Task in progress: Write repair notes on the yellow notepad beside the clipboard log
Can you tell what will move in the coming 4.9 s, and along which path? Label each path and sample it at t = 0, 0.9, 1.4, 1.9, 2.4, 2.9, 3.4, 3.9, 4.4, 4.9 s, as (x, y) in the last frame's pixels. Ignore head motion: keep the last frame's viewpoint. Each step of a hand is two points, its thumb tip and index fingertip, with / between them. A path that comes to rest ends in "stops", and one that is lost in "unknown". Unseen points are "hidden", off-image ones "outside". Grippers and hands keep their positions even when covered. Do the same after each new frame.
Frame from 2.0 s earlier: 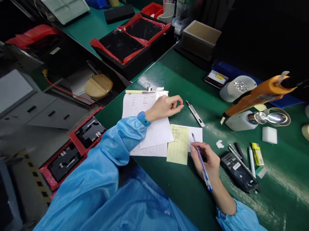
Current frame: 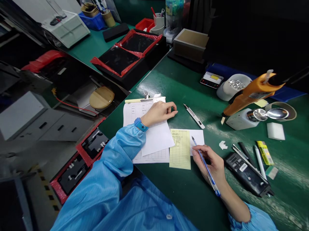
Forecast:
blue ballpoint pen: (206, 167) (207, 162) (202, 163) (195, 166) (193, 161) (193, 159) (197, 159) (195, 153) (216, 164) (214, 165)
loose white paper slip: (157, 139) (157, 139) (157, 139) (157, 139) (156, 138) (156, 138) (158, 140) (161, 125) (162, 122) (160, 121)
left hand: (175, 112)/(174, 112) (172, 103)/(171, 105) (170, 99)/(169, 101) (172, 108)/(169, 110) (168, 125)/(165, 123) (167, 125)/(163, 125) (168, 126)/(161, 123) (169, 110)/(168, 108) (169, 107)/(168, 106) (169, 107)/(168, 105)
right hand: (195, 151)/(192, 150) (198, 149)/(197, 146) (197, 151)/(193, 148) (190, 156)/(183, 149) (188, 153)/(183, 145) (189, 152)/(185, 145) (191, 151)/(189, 142) (199, 152)/(195, 145) (203, 149)/(201, 147) (201, 148)/(200, 150)

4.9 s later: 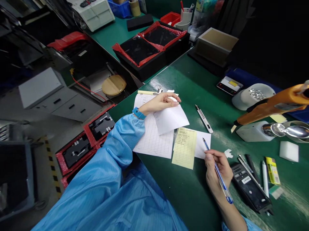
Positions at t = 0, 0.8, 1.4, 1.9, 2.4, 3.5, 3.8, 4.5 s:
blue ballpoint pen: (217, 171) (203, 151) (220, 171) (214, 169) (211, 170) (214, 169) stops
loose white paper slip: (170, 117) (166, 116) (166, 115) (165, 118) (168, 115) (161, 117) stops
left hand: (182, 106)/(179, 104) (179, 107)/(171, 106) (179, 105)/(171, 106) (172, 104)/(172, 105) (167, 105)/(169, 103) (169, 103)/(167, 108) stops
right hand: (207, 152)/(204, 153) (203, 152)/(205, 147) (217, 156)/(208, 152) (202, 152)/(204, 151) (199, 154)/(201, 152) (202, 151)/(203, 152) stops

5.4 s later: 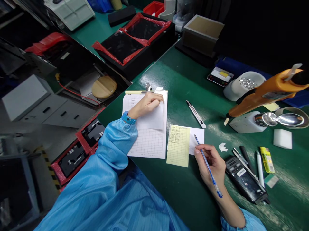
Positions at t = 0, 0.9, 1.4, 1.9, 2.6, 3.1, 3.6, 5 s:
left hand: (158, 103)/(155, 107) (158, 106)/(154, 105) (159, 105)/(154, 104) (164, 107)/(160, 107) (169, 109)/(165, 107) (169, 107)/(165, 107) (167, 108)/(163, 108) (165, 109)/(164, 108)

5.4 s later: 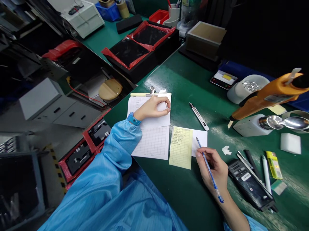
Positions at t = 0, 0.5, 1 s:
blue ballpoint pen: (210, 170) (203, 172) (202, 176)
right hand: (198, 152)/(196, 152) (196, 157)/(196, 155) (194, 161)/(191, 160)

